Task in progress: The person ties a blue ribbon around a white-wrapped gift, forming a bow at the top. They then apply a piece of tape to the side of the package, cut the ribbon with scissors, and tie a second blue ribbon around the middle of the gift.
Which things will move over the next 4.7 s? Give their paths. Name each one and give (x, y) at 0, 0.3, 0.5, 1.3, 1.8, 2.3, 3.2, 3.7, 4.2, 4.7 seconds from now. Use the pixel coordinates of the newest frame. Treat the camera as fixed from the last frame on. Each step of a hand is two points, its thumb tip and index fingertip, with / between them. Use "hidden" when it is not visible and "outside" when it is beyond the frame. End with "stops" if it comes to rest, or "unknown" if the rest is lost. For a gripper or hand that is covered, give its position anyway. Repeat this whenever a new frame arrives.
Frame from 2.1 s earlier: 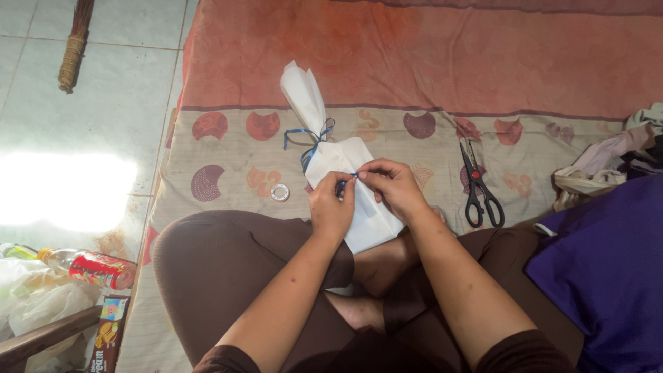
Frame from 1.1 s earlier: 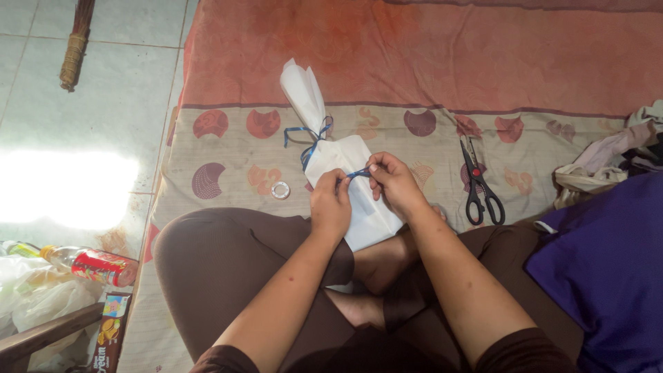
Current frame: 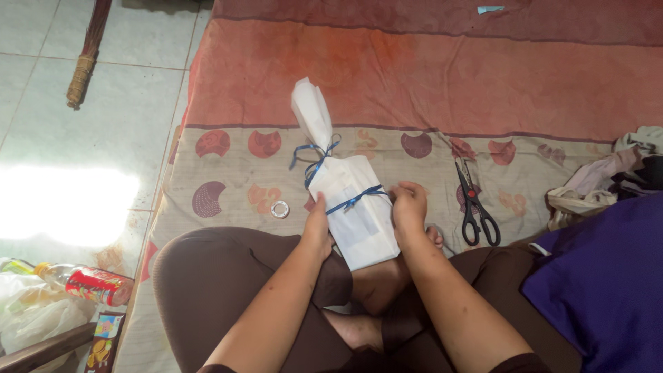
white-wrapped gift with blue ribbons: (348, 199) (344, 172) (340, 170) (334, 168) (334, 168) (337, 170) (352, 191) (356, 197) (356, 198) (352, 192)
left hand: (320, 195)/(328, 195) (334, 182)/(319, 168) (327, 177)/(309, 165) (317, 172)/(304, 163) (317, 172)/(305, 164) (320, 173)/(309, 165) (348, 158)/(351, 145) (369, 167)/(368, 168) (363, 176)/(365, 175) (350, 182)/(353, 169)
right hand: (402, 187)/(403, 181) (394, 181)/(385, 164) (394, 174)/(398, 180) (383, 183)/(376, 182) (374, 199)/(377, 196) (374, 190)/(376, 177) (381, 191)/(378, 182) (383, 186)/(382, 185) (388, 184)/(387, 183) (383, 195)/(385, 183)

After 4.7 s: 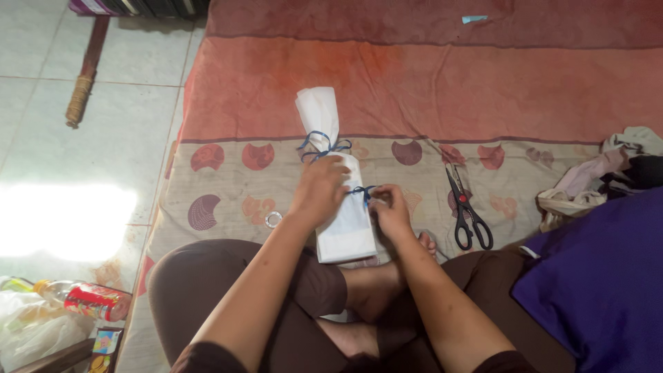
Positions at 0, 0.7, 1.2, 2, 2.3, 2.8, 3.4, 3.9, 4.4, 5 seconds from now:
white-wrapped gift with blue ribbons: (346, 199) (337, 186) (339, 184) (338, 188) (343, 180) (355, 164) (336, 153) (316, 130) (305, 113) (297, 108)
black-handled scissors: (465, 210) (465, 210) (465, 210) (465, 210) (465, 210) (465, 210) (454, 177) (461, 182) (346, 210) (207, 244)
left hand: (343, 189)/(346, 176) (338, 200)/(325, 179) (366, 225)/(369, 202) (340, 212)/(331, 204) (345, 213)/(329, 189) (347, 214)/(319, 170) (350, 210)/(329, 171) (322, 193)/(292, 144) (315, 178)/(291, 126) (306, 176)/(277, 123)
right hand: (377, 200)/(379, 189) (373, 205)/(370, 205) (375, 191)/(377, 188) (371, 212)/(360, 213) (362, 228)/(364, 204) (370, 216)/(379, 187) (436, 186)/(454, 168) (446, 201)/(465, 194) (290, 207)/(306, 170) (229, 238)/(230, 229)

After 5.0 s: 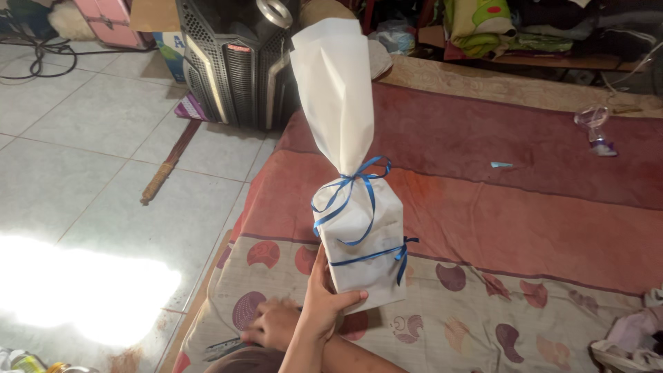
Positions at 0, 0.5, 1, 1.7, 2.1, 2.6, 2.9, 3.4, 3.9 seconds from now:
white-wrapped gift with blue ribbons: (360, 228) (382, 255) (398, 273) (434, 278) (499, 295) (454, 293) (435, 281) (467, 291) (527, 314)
black-handled scissors: (228, 346) (289, 315) stops
left hand: (364, 297)/(337, 236) (374, 313)/(367, 271) (397, 337)/(383, 294) (445, 342)/(380, 301) (468, 369)/(432, 314) outside/(429, 316) (444, 360)/(387, 296) outside/(415, 313) outside/(446, 317)
right hand: (251, 341)/(252, 331) (413, 330)/(417, 299) (418, 341)/(421, 301) outside/(472, 320) outside/(476, 329) (493, 366)/(460, 330) (489, 350)/(496, 324) (438, 372)/(490, 319) outside/(482, 338)

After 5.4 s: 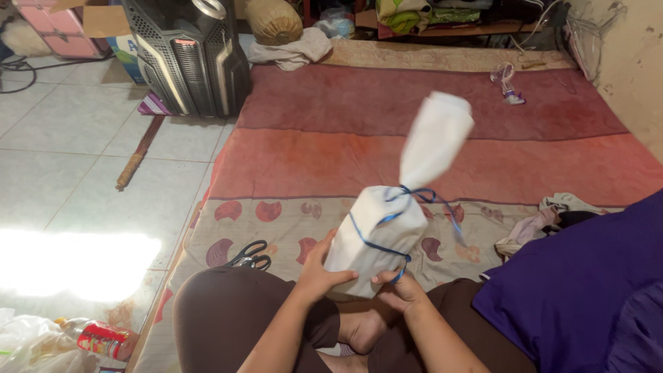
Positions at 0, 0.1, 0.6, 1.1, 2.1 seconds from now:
white-wrapped gift with blue ribbons: (379, 228) (381, 228) (369, 228) (344, 224) (338, 229)
left hand: (354, 278)/(335, 231) (357, 277)/(336, 231) (346, 275)/(329, 240) (335, 262)/(327, 250) (328, 277)/(321, 277)
right hand: (375, 278)/(368, 261) (377, 277)/(371, 258) (377, 276)/(370, 253) (366, 269)/(366, 252) (377, 262)/(378, 273)

